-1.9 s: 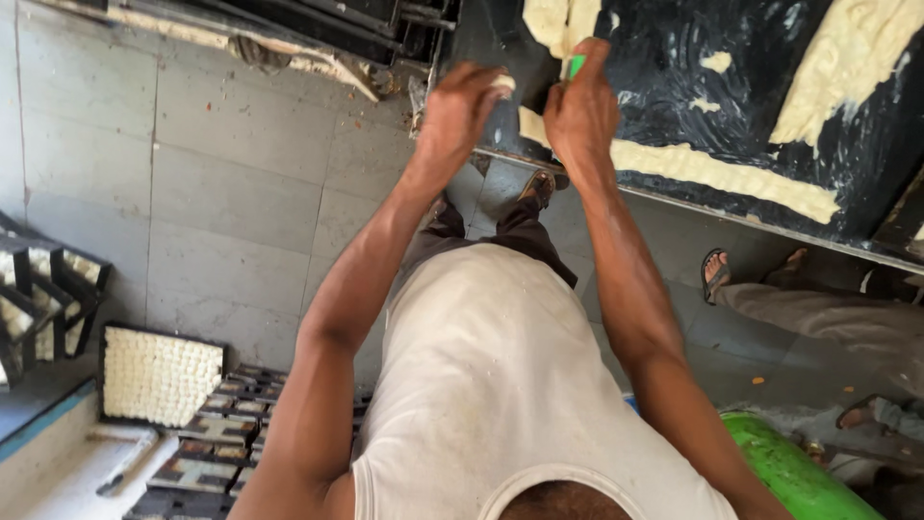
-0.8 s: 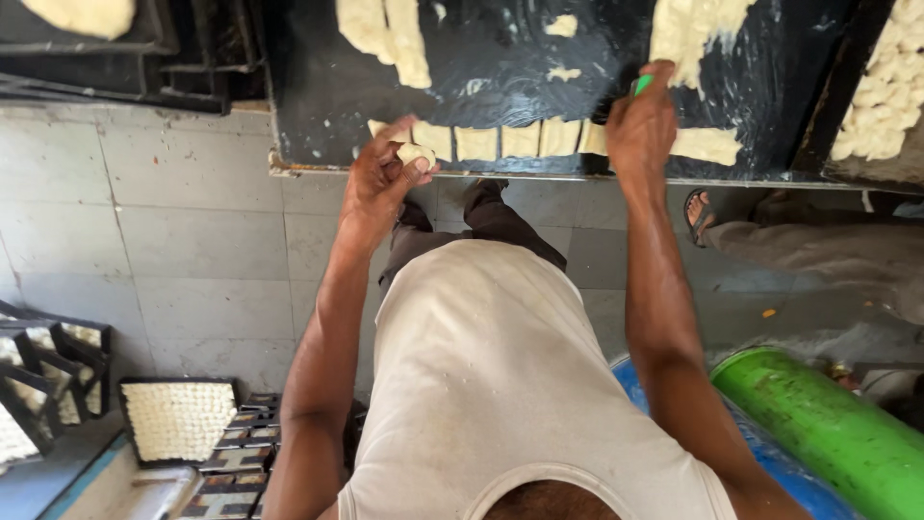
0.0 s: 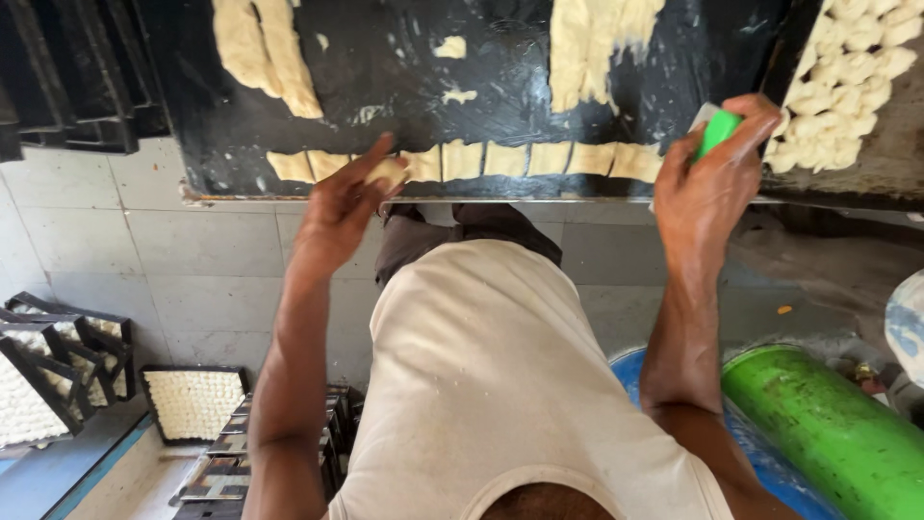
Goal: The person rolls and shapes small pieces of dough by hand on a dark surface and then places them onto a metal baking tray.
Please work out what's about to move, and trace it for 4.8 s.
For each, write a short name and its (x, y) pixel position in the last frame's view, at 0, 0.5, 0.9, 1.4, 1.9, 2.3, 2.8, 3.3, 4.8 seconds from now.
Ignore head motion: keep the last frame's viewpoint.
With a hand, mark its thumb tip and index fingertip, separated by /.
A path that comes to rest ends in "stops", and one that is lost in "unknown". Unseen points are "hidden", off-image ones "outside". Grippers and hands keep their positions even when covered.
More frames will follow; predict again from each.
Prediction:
green-handled dough scraper: (715, 130) (667, 8) stops
small dough piece: (387, 173) (420, 157) (480, 156) (440, 159) (437, 136) (544, 111) (867, 32) hidden hidden
small dough piece: hidden (644, 149) (521, 191) hidden hidden hidden hidden hidden hidden
small dough piece: (634, 162) (634, 162) (634, 162) (634, 162) (634, 162) (634, 162) (634, 162) (634, 162) (410, 103)
left hand: (396, 183)/(393, 134) (425, 165)/(428, 134) (480, 160)/(492, 134) (434, 161)/(457, 136) (439, 133)/(442, 108) (532, 117)/(536, 100) (740, 44)/(792, 15) (589, 140)/(601, 111) (428, 99)/(450, 75)
right hand: (675, 127)/(704, 101) (669, 87)/(678, 58) (540, 197)/(543, 175) (443, 184)/(434, 169) (471, 188)/(461, 170) (551, 110)/(557, 87) (880, 25)/outside (890, 63)/(907, 59) (439, 119)/(433, 103)

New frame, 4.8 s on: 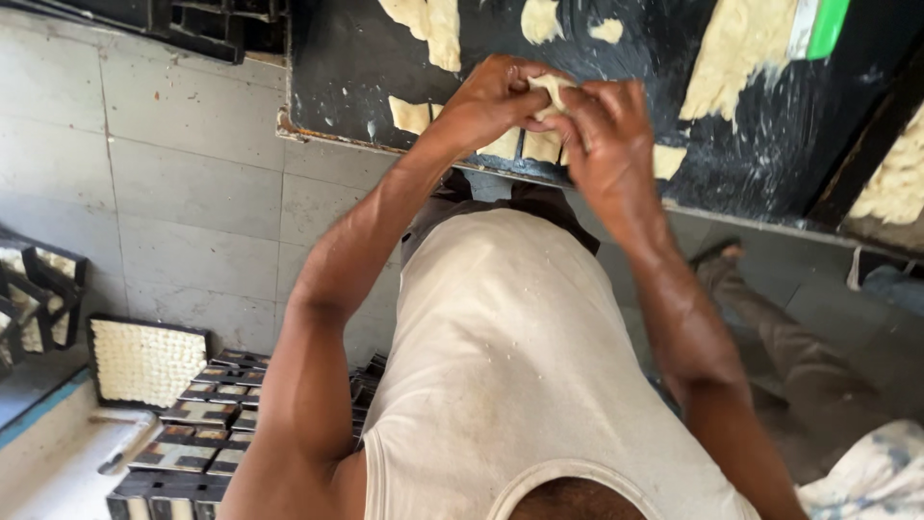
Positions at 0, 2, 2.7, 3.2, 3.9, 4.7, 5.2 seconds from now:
small dough piece: (540, 20) (540, 20) outside hidden hidden hidden hidden
small dough piece: (667, 162) (644, 141) (391, 46) (472, 84) (566, 81) (783, 132) hidden
left hand: (548, 95)/(572, 76) (618, 162)/(642, 150) (395, 61)/(393, 34) (473, 108)/(485, 64) (557, 108)/(566, 79) (727, 132)/(749, 131) (727, 25)/(750, 14)
right hand: (557, 117)/(558, 100) (914, 44)/(913, 32) (438, 16)/outside (499, 90)/(513, 37) (570, 93)/(577, 67) (740, 153)/(767, 128) unknown

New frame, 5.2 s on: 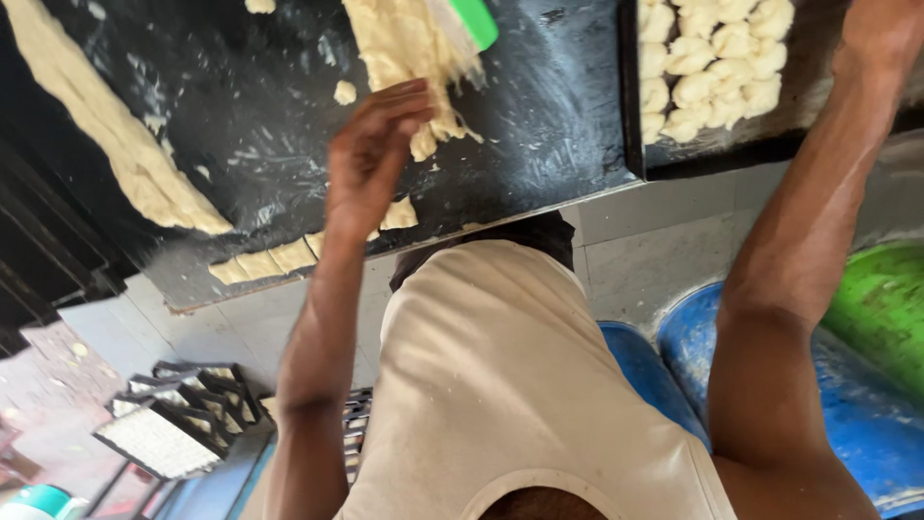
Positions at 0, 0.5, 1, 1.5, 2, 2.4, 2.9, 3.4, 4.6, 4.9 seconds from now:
small dough piece: (399, 215) (399, 215) (367, 214) (331, 213) (319, 243) (378, 200) (494, 175) hidden hidden hidden
small dough piece: hidden (350, 235) (264, 156) (278, 150) stops
small dough piece: (335, 244) (335, 244) (335, 244) (335, 244) (335, 244) (335, 244) (335, 244) hidden (241, 219) (281, 209)
left hand: (415, 122)/(427, 103) (348, 258)/(349, 240) (250, 167)/(246, 157) (317, 228)/(311, 191) (297, 260)/(295, 236) (355, 210)/(356, 182) (486, 163)/(508, 151) (401, 108)/(419, 82) (237, 235)/(224, 210) (280, 236)/(258, 192)

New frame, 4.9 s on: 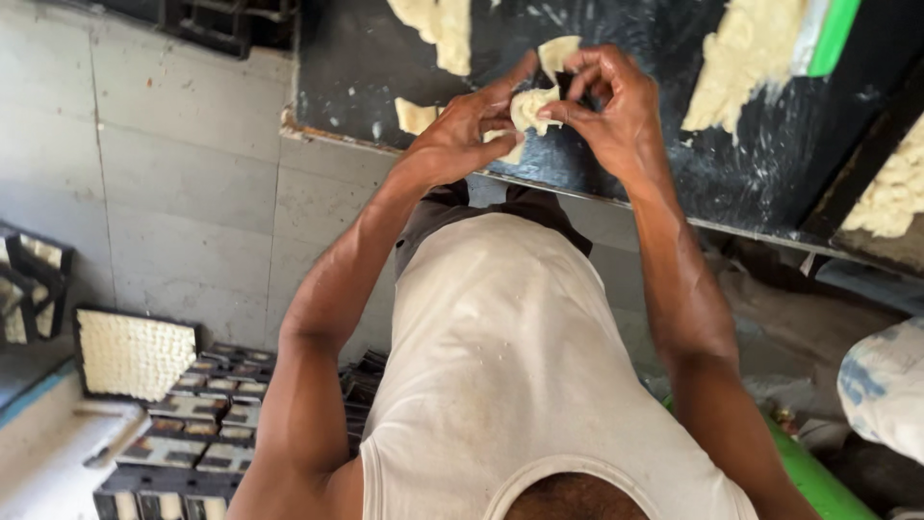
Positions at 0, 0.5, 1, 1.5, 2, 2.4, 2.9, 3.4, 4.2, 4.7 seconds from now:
small dough piece: (534, 110) (600, 121) (628, 124) (790, 185) outside hidden hidden hidden hidden hidden
small dough piece: (505, 147) (505, 147) (505, 147) (505, 147) (495, 129) (487, 115) (503, 94) (523, 116) (653, 144) (817, 193)
left hand: (526, 134)/(539, 82) (577, 149)/(605, 122) (626, 131)/(637, 109) (793, 183)/(820, 179) (614, 64)/(636, 48) (481, 132)/(496, 120) (504, 105)/(506, 77) (526, 115)/(551, 93) (642, 148)/(643, 129) (818, 173)/(866, 156)
right hand: (544, 124)/(562, 105) (599, 144)/(629, 116) (679, 172)/(680, 139) (773, 190)/(804, 178) (918, 214)/(913, 206) (700, 72)/(705, 53) (575, 117)/(569, 109) (520, 150)/(530, 119) (664, 150)/(681, 111) (826, 198)/(846, 184)

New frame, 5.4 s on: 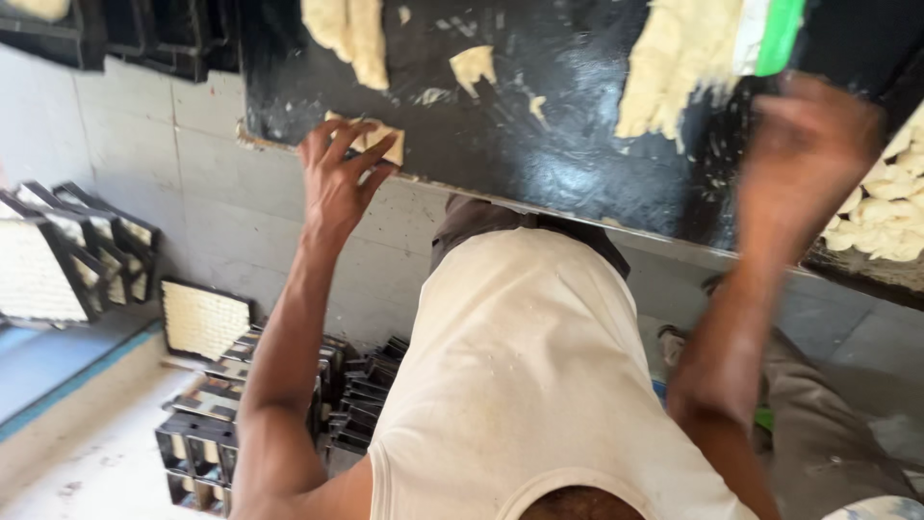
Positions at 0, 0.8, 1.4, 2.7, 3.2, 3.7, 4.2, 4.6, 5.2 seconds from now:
small dough piece: (472, 66) (487, 172) hidden hidden hidden hidden hidden hidden hidden
small dough piece: (381, 143) (454, 143) (486, 154) outside outside hidden hidden hidden hidden
small dough piece: (339, 127) (339, 127) (339, 127) (339, 127) (338, 114) (366, 83) (495, 155) (483, 135) (559, 119)
left hand: (392, 167)/(388, 135) (447, 142)/(458, 123) (477, 163)/(504, 142) (740, 130)/(778, 120) (350, 143)/(356, 113) (363, 99)/(356, 53) (477, 161)/(509, 129) (473, 134)/(508, 119) (550, 128)/(573, 113)
right hand: (776, 132)/(766, 126) (498, 172)/(494, 146) (495, 167)/(506, 156) outside (785, 178)/(788, 166) (627, 112)/(632, 87) (505, 171)/(530, 122) (485, 171)/(479, 145) (542, 167)/(555, 134)

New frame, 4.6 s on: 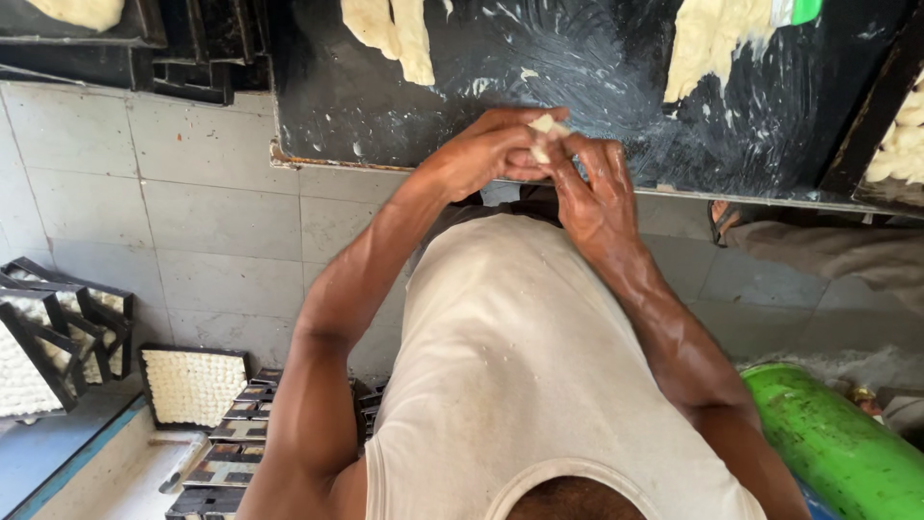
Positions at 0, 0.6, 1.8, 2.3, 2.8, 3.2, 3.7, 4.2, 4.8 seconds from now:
small dough piece: (546, 136) (615, 109) hidden hidden hidden hidden hidden hidden hidden
long dough strip: hidden hidden (657, 7) (657, 7) (734, 53) (599, 161) (527, 159) (596, 152) (696, 149)
left hand: (537, 136)/(567, 117) (607, 119)/(622, 102) (522, 148)/(515, 133) (471, 178)/(470, 158) (675, 83)/outside (498, 173)/(491, 104) (638, 163)/(671, 135) (568, 170)/(546, 136) (560, 169)/(575, 118)
right hand: (556, 169)/(553, 144) (608, 156)/(621, 122) unknown

